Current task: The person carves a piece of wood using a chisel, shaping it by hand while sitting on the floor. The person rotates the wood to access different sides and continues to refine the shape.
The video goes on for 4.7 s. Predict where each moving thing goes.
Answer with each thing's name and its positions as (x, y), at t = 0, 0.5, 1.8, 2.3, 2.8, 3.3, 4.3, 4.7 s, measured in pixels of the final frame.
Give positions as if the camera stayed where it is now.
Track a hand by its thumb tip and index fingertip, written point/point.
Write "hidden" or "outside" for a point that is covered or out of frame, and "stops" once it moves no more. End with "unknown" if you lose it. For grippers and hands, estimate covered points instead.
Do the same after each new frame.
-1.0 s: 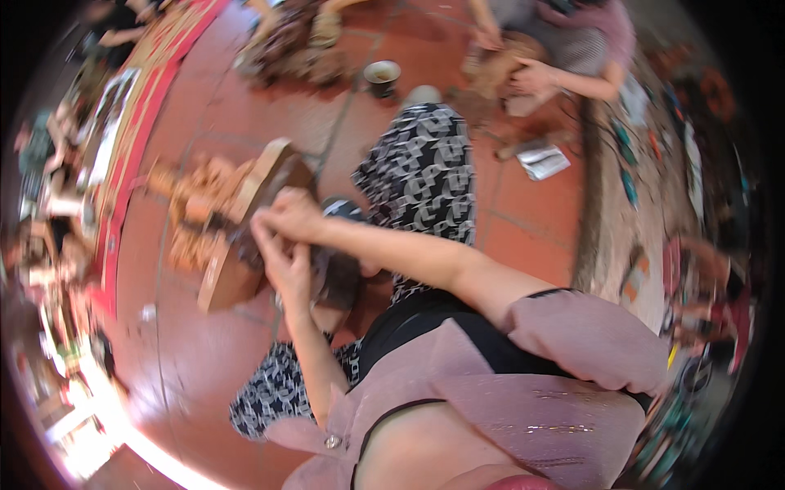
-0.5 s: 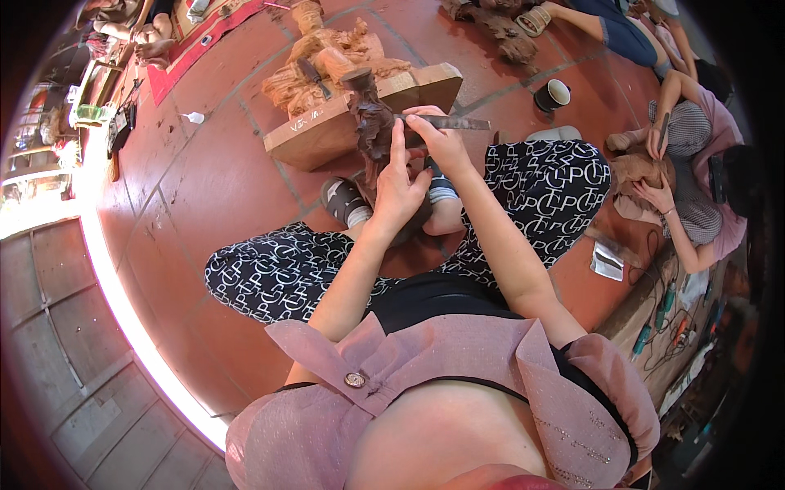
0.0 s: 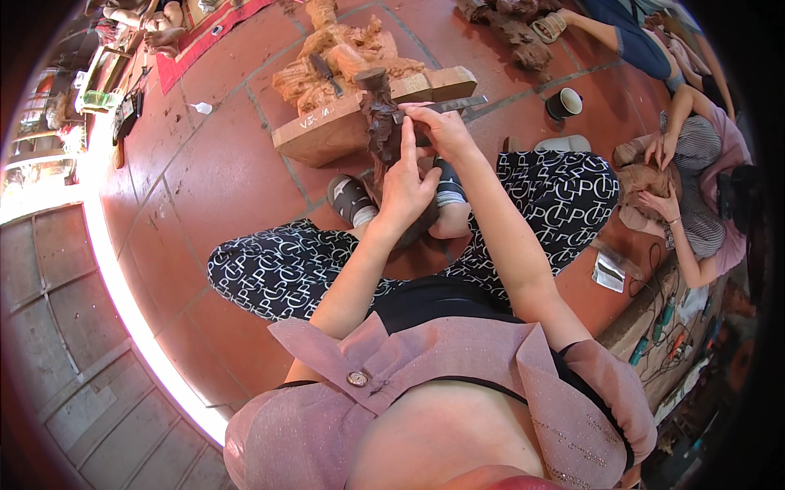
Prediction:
flat metal chisel: (446, 108) (446, 108) (454, 117) (448, 110) (446, 112) (452, 122) (425, 93) (417, 81)
left hand: (433, 173)/(399, 121) (430, 170)/(399, 118) (434, 177)/(418, 132) (390, 177)/(352, 155) (408, 182)/(367, 154) (406, 185)/(364, 166) (409, 183)/(372, 166) (410, 182)/(371, 166)
right hand: (412, 111)/(403, 107) (408, 111)/(400, 108) (427, 113)/(422, 112) (411, 111)/(404, 106) (412, 112)/(404, 110) (418, 119)/(415, 118) (394, 117)/(396, 108) (396, 112)/(398, 105)

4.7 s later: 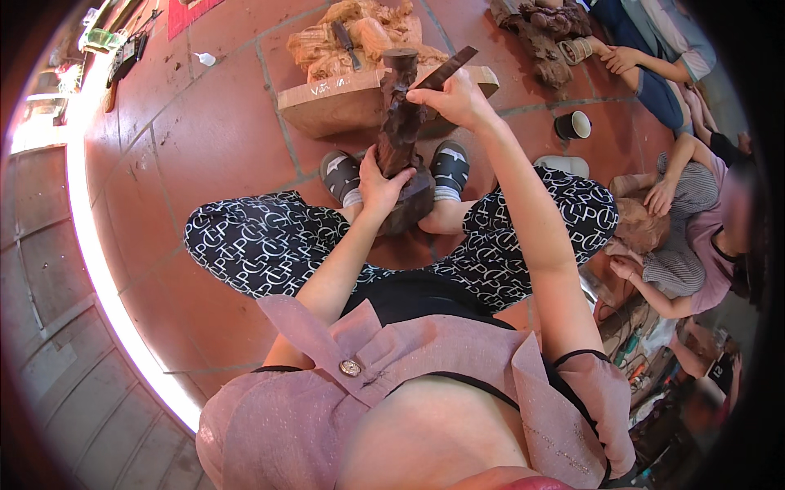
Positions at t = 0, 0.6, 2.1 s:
left hand: (409, 172)/(372, 147) (408, 171)/(372, 148) (407, 199)/(397, 210)
right hand: (414, 98)/(417, 92) (411, 95)/(431, 91) (598, 139)/(600, 130)

